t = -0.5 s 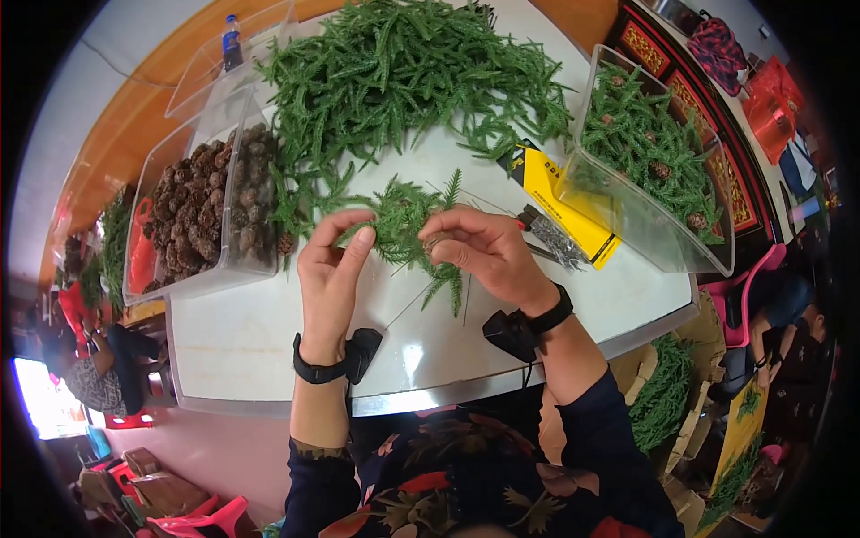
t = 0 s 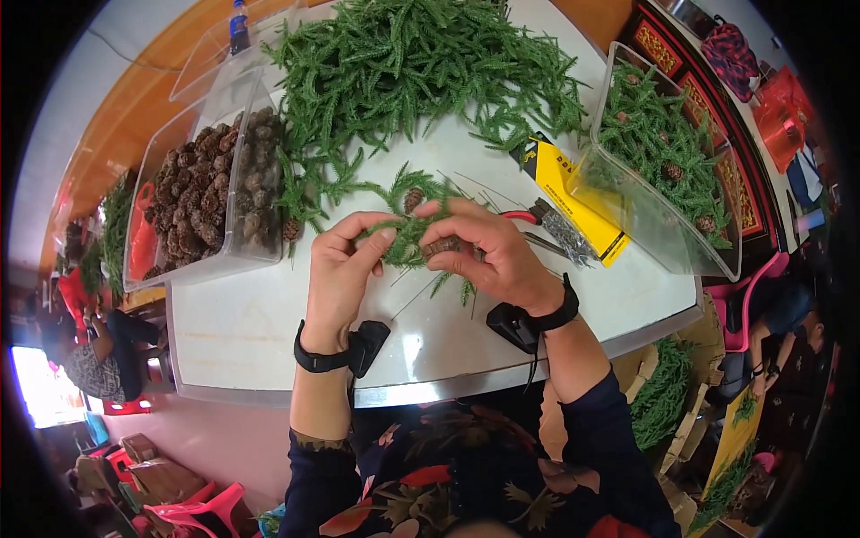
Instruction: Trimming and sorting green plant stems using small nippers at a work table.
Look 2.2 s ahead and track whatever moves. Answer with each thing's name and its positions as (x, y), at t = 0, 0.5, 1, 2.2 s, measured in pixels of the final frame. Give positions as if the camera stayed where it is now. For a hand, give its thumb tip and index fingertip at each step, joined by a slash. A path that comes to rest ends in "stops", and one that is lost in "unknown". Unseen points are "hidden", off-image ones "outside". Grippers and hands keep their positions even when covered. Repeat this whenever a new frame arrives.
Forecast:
right hand: (434, 265)/(429, 241) (428, 276)/(423, 251) (422, 266)/(421, 246) (431, 243)/(438, 219)

